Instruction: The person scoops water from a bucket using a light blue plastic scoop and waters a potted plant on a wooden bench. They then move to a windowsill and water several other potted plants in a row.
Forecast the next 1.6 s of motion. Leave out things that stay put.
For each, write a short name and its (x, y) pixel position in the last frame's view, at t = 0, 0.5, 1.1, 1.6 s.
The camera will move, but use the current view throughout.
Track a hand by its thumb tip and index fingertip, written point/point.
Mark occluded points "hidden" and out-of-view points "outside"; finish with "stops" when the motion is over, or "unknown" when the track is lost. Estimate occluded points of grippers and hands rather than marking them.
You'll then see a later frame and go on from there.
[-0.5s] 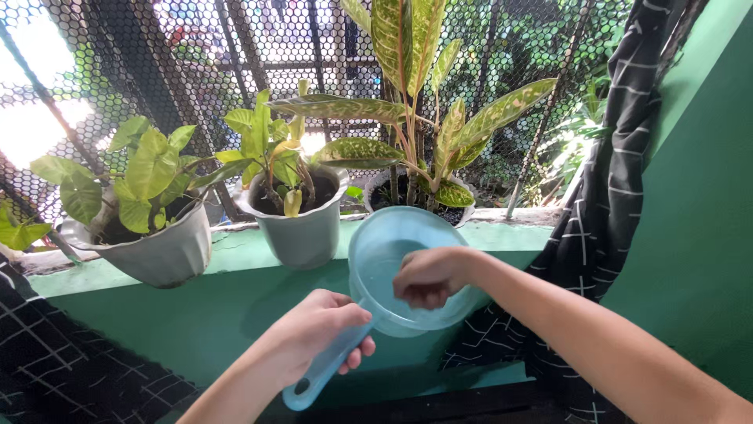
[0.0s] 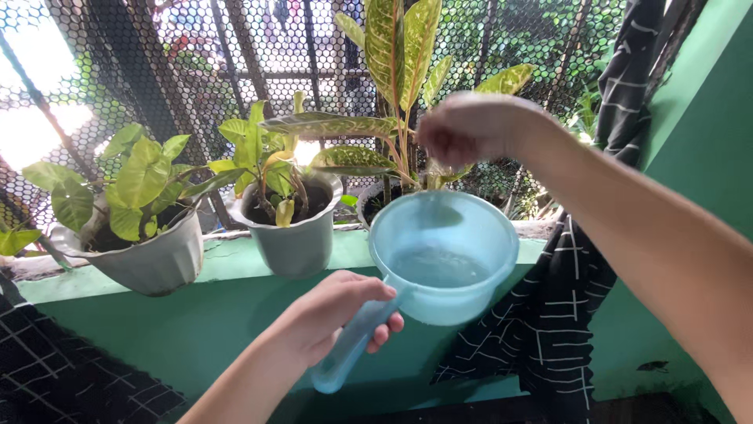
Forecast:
light blue plastic water scoop: (429, 265) (404, 262) (371, 264) (364, 255)
left hand: (390, 292)/(396, 307) (363, 284)/(369, 297) (328, 291)/(330, 306) (316, 271)/(320, 288)
right hand: (418, 136)/(433, 148) (416, 111)/(426, 126) (389, 173)/(397, 190) (376, 262)/(384, 256)

